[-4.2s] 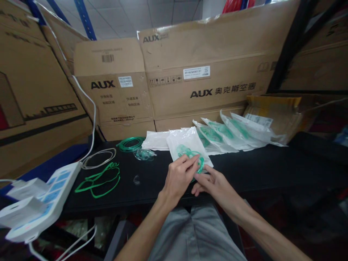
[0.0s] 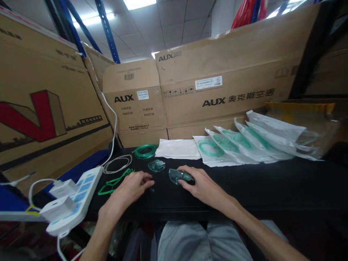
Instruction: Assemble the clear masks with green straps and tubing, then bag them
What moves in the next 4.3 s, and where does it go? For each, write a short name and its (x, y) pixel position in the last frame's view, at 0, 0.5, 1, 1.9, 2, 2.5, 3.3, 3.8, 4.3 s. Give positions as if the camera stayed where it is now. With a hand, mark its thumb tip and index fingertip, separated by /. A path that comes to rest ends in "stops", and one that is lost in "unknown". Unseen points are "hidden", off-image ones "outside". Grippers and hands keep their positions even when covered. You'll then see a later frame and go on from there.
clear green-tinted mask: (180, 176) (179, 177) (179, 177) (183, 178) (184, 177) (186, 177) (187, 170) (190, 173) (191, 174)
left hand: (153, 180)/(153, 178) (152, 179)/(156, 179) (154, 180)/(159, 178) (170, 179)/(170, 181) (171, 177)/(172, 178) (179, 178)/(180, 171) (176, 164)/(175, 169) (178, 163)/(180, 177) (182, 166)/(184, 174)
right hand: (181, 181)/(176, 172) (181, 184)/(176, 172) (181, 183)/(176, 172) (183, 182)/(180, 172) (183, 181)/(179, 172) (183, 180)/(179, 173) (184, 176)/(180, 169) (184, 175)/(183, 164) (185, 174)/(182, 168)

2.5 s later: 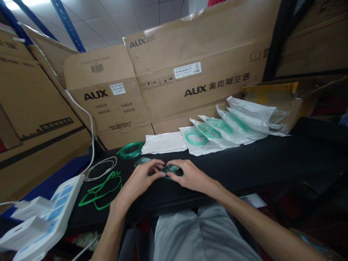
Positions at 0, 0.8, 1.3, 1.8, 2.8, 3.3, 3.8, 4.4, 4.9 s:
clear green-tinted mask: (172, 170) (172, 164) (171, 163) (174, 163) (171, 164) (173, 163) (174, 164) (178, 162) (166, 155)
small metal nose clip: hidden (161, 164) (163, 163) (166, 161) (165, 162) (167, 162) (168, 163) (172, 163) (162, 157)
left hand: (164, 173)/(166, 166) (160, 160)/(161, 165) (161, 159)/(165, 171) (166, 161)/(169, 168) (163, 163)/(165, 161) (165, 163)/(166, 164) (165, 164)/(167, 167) (170, 163)/(171, 172) (162, 161)/(162, 162)
right hand: (169, 174)/(164, 168) (168, 171)/(164, 164) (168, 169)/(166, 158) (170, 168)/(166, 163) (171, 159)/(169, 164) (172, 160)/(170, 163) (172, 160)/(170, 164) (176, 157)/(174, 161) (170, 153)/(170, 151)

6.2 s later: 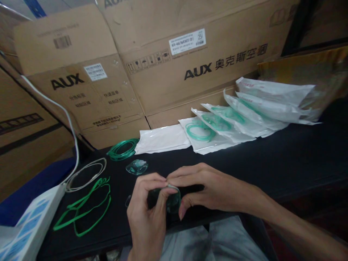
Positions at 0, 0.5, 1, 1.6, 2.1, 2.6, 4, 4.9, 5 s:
clear green-tinted mask: (171, 199) (168, 195) (163, 198) (161, 193) (160, 194) (164, 194) (170, 198) (175, 200) (177, 201)
green elastic strap: (88, 211) (88, 211) (88, 211) (88, 211) (88, 211) (88, 211) (88, 211) (83, 210) (70, 206)
small metal nose clip: (171, 187) (169, 191) (167, 193) (164, 185) (163, 185) (166, 179) (176, 189) stops
left hand: (167, 184)/(167, 187) (166, 189)/(164, 194) (165, 190)/(158, 193) (163, 186)/(160, 186) (158, 185)/(159, 185) (162, 180)/(163, 181) (179, 196)/(176, 189) (52, 192)/(64, 190) (8, 165)/(22, 161)
right hand: (178, 217)/(171, 211) (172, 216)/(162, 200) (173, 204)/(152, 178) (171, 189)/(158, 182) (167, 193)/(159, 182) (168, 185)/(167, 193) (175, 195)/(167, 187) (176, 190)/(169, 183) (176, 188)/(169, 181)

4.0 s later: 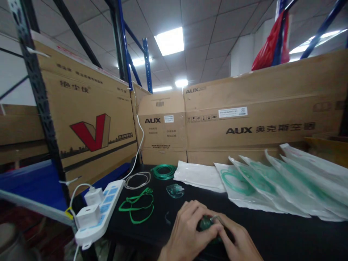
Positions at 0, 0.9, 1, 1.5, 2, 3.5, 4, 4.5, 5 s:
clear green-tinted mask: (208, 225) (211, 230) (212, 232) (221, 219) (231, 215) (224, 212) (223, 213) (221, 209) (215, 214)
green elastic strap: (138, 209) (141, 203) (140, 195) (191, 149) (202, 202) (208, 200) (206, 197) (206, 197) (208, 201)
small metal nose clip: (214, 219) (212, 217) (214, 218) (223, 209) hidden hidden hidden hidden hidden
left hand: (217, 225)/(215, 218) (136, 180)/(138, 182) (135, 158)/(135, 157) (191, 140)/(187, 139) (199, 196)/(198, 198) (213, 198)/(209, 198) (213, 198)/(209, 197) (212, 201)/(210, 202) (207, 199)/(205, 200)
right hand: (213, 223)/(204, 216) (214, 220)/(206, 213) (215, 218)/(206, 212) (226, 209)/(215, 206) (234, 202)/(225, 207) (227, 208)/(220, 204) (227, 208)/(225, 214) (224, 222)/(221, 207) (222, 214)/(218, 210)

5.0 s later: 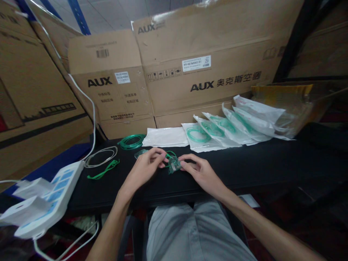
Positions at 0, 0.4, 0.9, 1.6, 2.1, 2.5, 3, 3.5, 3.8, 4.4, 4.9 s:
clear green-tinted mask: (175, 165) (177, 168) (178, 167) (177, 169) (178, 170) (178, 170) (179, 170) (180, 169) (183, 167) (186, 173) (186, 173)
green elastic strap: (170, 157) (171, 160) (174, 161) (173, 167) (172, 166) (174, 166) (177, 166) (177, 166) (179, 164) (177, 178) (178, 181)
left hand: (167, 155)/(168, 157) (178, 171)/(179, 159) (182, 171)/(179, 165) (185, 172)/(184, 164) (182, 170)/(179, 166) (178, 170)/(177, 165) (178, 170)/(176, 166) (181, 171)/(178, 166) (181, 167)/(177, 159) (174, 162)/(178, 155) (175, 165)/(181, 156)
right hand: (180, 163)/(177, 161) (179, 167)/(178, 165) (181, 166)/(181, 169) (181, 167)/(180, 171) (182, 167)/(181, 171) (191, 165)/(191, 169) (197, 166)/(198, 169) (192, 167)/(191, 163) (179, 168)/(180, 150) (184, 182)/(179, 165) (185, 186)/(178, 167)

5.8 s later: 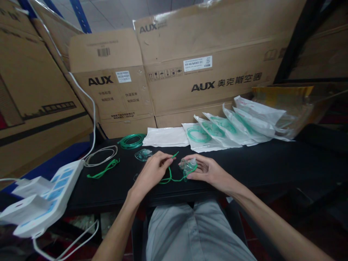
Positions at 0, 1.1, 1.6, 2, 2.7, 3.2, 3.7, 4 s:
green elastic strap: (171, 178) (173, 176) (173, 178) (174, 181) (176, 176) (179, 177) (177, 176) (176, 169)
left hand: (173, 160)/(176, 160) (177, 163)/(180, 170) (175, 164)/(179, 171) (179, 166)/(181, 172) (181, 165)/(183, 169) (185, 170)/(187, 172) (185, 168)/(184, 168) (190, 167)/(187, 160)
right hand: (187, 179)/(183, 162) (187, 174)/(186, 159) (186, 177)/(186, 160) (187, 177)/(185, 162) (198, 161)/(186, 166) (187, 170)/(186, 167) (185, 166)/(185, 168) (186, 163)/(184, 165)

